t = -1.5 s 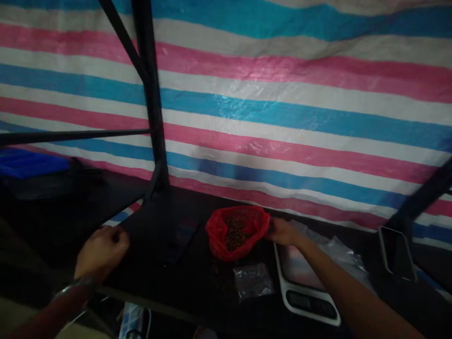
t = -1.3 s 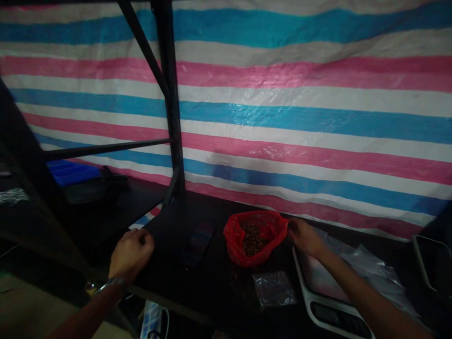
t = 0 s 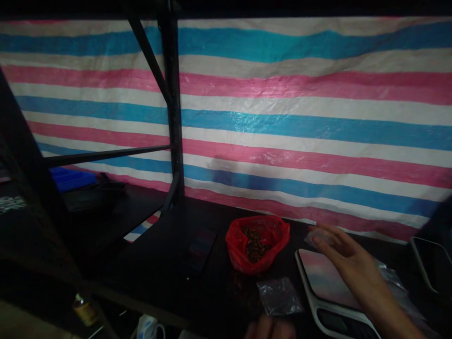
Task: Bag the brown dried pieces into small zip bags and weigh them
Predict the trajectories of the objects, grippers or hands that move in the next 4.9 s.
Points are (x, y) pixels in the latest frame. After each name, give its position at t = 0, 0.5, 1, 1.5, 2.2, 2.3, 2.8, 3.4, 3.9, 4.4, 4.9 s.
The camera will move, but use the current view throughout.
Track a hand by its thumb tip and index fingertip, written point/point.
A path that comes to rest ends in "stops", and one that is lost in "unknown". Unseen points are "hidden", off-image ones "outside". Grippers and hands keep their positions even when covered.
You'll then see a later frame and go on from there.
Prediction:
small clear zip bag: (280, 296) (280, 296) (280, 296) (291, 285) (235, 257) (233, 255) (228, 250) (252, 243) (247, 238) (227, 240) (229, 246)
small clear plastic measuring cup: (317, 238) (316, 223) (279, 222) (276, 225) (264, 233) (262, 234) (253, 239) (265, 228) (260, 226) (257, 235) (249, 244)
left hand: (299, 305)/(311, 291) (293, 299)/(283, 274) (286, 292)/(281, 261) (290, 289)/(286, 260) (242, 232)/(240, 233) (239, 231)/(237, 231) (235, 229)/(221, 223) (257, 240)/(249, 222) (255, 235)/(247, 220) (236, 227)/(223, 219) (234, 231)/(226, 229)
right hand: (312, 236)/(313, 226) (311, 219)/(310, 206) (279, 228)/(272, 215) (277, 230)/(269, 216) (265, 252)/(248, 245) (262, 251)/(245, 246) (252, 245)/(243, 236) (270, 233)/(254, 220) (265, 229)/(252, 220) (264, 239)/(252, 232) (253, 249)/(242, 241)

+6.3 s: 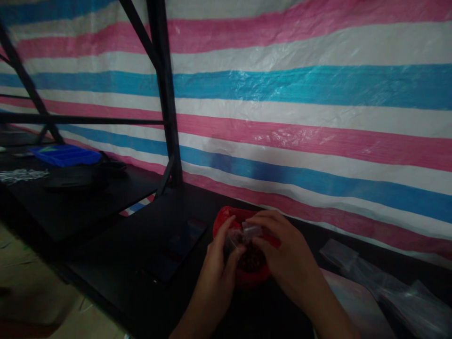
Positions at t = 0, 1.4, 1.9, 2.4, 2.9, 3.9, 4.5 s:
small clear zip bag: (234, 246) (237, 244) (233, 244) (222, 258) (213, 248) (238, 247) (229, 243)
small clear plastic measuring cup: (252, 231) (252, 233) (249, 228) (245, 239) (242, 250) (250, 237) (255, 235)
left hand: (239, 241)/(232, 218) (237, 244)/(235, 221) (236, 241)/(232, 218) (229, 243)/(232, 237) (224, 235)/(219, 224) (238, 248)/(233, 219) (233, 244)/(223, 211)
right hand: (258, 236)/(242, 224) (255, 241)/(243, 225) (257, 231)/(242, 219) (259, 272)/(240, 262) (249, 260)/(242, 245) (256, 243)/(239, 232) (258, 242)/(250, 228)

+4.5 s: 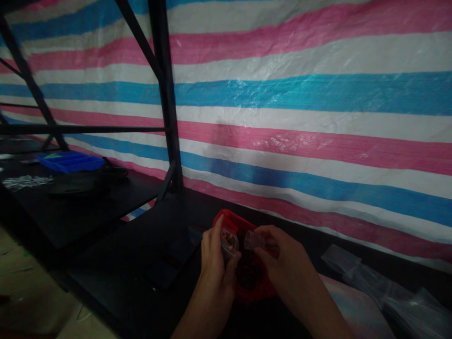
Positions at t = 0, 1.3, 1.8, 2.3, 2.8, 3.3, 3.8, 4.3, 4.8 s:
small clear zip bag: (229, 250) (267, 269) (258, 266) (254, 265) (247, 255) (252, 258) (256, 259) (268, 268) (273, 271)
left hand: (233, 251)/(222, 216) (264, 247)/(264, 249) (246, 258)/(255, 255) (246, 251)/(248, 251) unknown
right hand: (257, 249)/(249, 234) (269, 238)/(264, 243) (262, 237)/(255, 241) (253, 239)/(247, 247) (252, 236)/(247, 240) (259, 242)/(259, 247) (265, 244)/(262, 249) (277, 251)/(272, 255) (280, 256)/(275, 261)

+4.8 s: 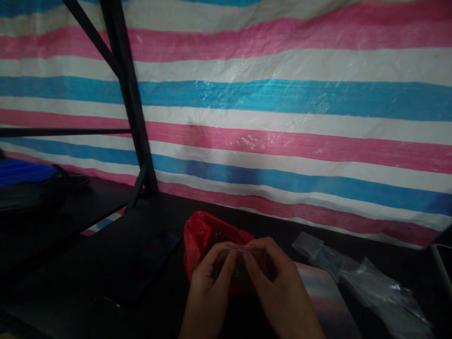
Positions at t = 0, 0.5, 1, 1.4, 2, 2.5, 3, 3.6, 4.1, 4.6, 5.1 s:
small clear zip bag: (241, 266) (238, 269) (228, 267) (299, 281) (321, 302) (321, 302) (321, 302) (295, 300) (261, 278) (252, 286) (250, 276)
left hand: (242, 246)/(242, 251) (241, 251)/(243, 256) (229, 246)/(234, 253) (234, 246)/(236, 235) (241, 249)/(248, 252) (245, 254)/(255, 266) (251, 259)/(262, 273) (285, 272)/(286, 270) (273, 268)/(267, 278) (258, 275)/(252, 291) (245, 257)/(244, 272)
right hand: (245, 250)/(242, 255) (241, 252)/(237, 257) (231, 249)/(227, 253) (297, 249)/(295, 257) (338, 260)/(328, 257) (390, 268)/(374, 262) (343, 264)/(334, 266) (305, 270)/(303, 280) (263, 262)/(263, 282) (253, 271)/(251, 290) (258, 280)/(257, 286)

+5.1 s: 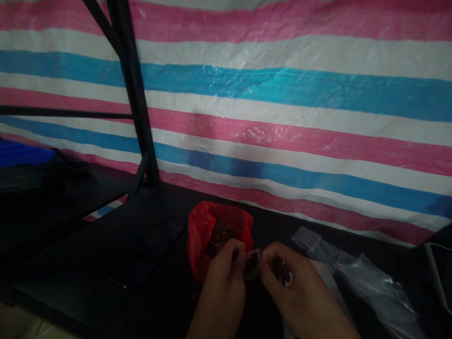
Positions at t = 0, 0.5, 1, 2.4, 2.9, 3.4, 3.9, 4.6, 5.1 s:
small clear zip bag: (251, 265) (244, 234) (238, 236) (275, 267) (296, 273) (320, 294) (320, 294) (320, 294) (319, 297)
left hand: (250, 247)/(248, 260) (214, 238)/(225, 237) (220, 244)/(231, 236) (282, 243)/(277, 254) (305, 257)/(302, 264) (273, 243)/(278, 242) (259, 244)/(266, 245) (267, 248)/(275, 254) (277, 255)/(288, 266)
right hand: (261, 268)/(260, 273) (239, 236)/(240, 220) (231, 234)/(226, 231) (286, 244)/(280, 257) (301, 255)/(293, 264) (330, 254)/(323, 249) (351, 254)/(338, 254) (327, 261)/(315, 261) (317, 266)/(307, 265)

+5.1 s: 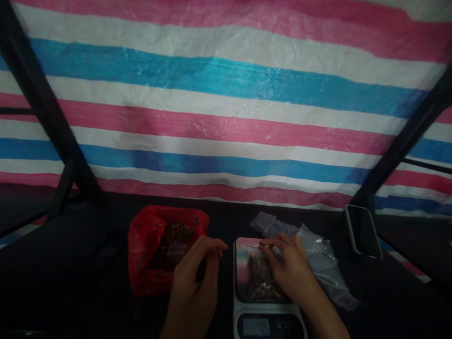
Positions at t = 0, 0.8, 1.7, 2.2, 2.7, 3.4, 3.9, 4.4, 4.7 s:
small clear zip bag: (263, 274) (205, 255) (190, 262) (191, 269) (167, 263) (144, 258) (148, 253) (178, 250) (184, 247)
left hand: (215, 247)/(226, 254) (219, 240)/(216, 262) (203, 248)/(199, 272) (196, 258)/(195, 262) unknown
right hand: (265, 246)/(258, 248) (210, 257)/(207, 249) (195, 262)/(198, 251) (204, 246)/(215, 243) (196, 216)/(210, 218) (213, 218)/(218, 220) (219, 220)/(222, 224) (193, 235)/(190, 245) (203, 237)/(200, 242)

